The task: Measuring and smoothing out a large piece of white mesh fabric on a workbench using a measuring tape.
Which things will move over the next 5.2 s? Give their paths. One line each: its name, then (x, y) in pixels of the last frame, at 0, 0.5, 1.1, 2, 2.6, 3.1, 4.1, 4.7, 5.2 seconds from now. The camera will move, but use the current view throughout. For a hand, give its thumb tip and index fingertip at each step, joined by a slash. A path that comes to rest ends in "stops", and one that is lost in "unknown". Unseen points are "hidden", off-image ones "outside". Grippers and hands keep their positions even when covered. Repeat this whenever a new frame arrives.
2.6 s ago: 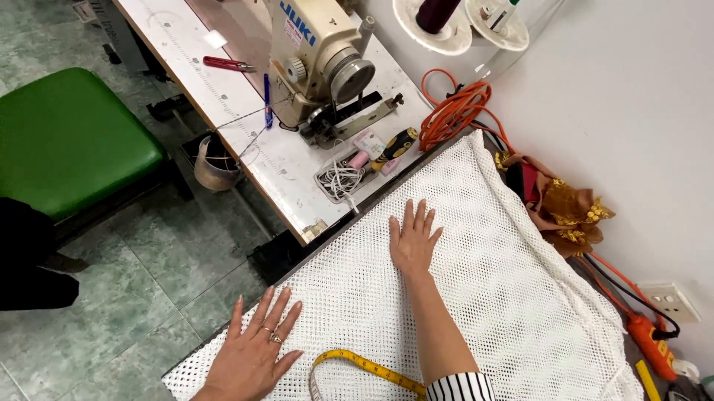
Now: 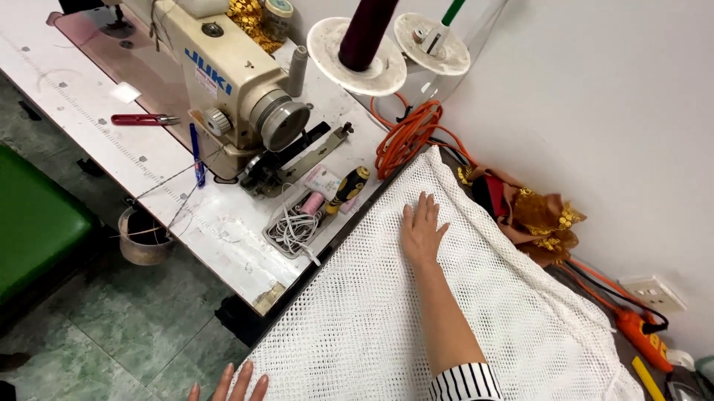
white mesh fabric: (446, 345) outside outside outside outside outside outside outside outside
left hand: outside/(267, 375) outside/(269, 382) outside outside outside outside outside outside outside
right hand: (408, 206)/(423, 193) outside/(548, 383) outside outside outside outside outside outside outside

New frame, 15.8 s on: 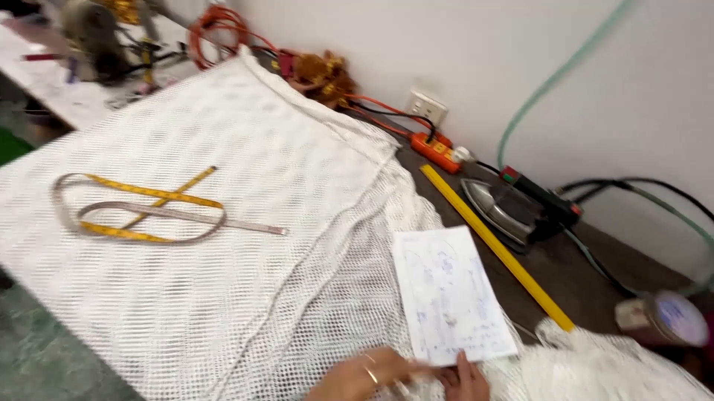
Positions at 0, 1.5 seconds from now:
paper sheet with handwritten notes: (452, 295) (434, 279)
left hand: (408, 393)/(434, 366) outside/(338, 354)
right hand: (464, 351)/(451, 359) (509, 324)/(507, 306)

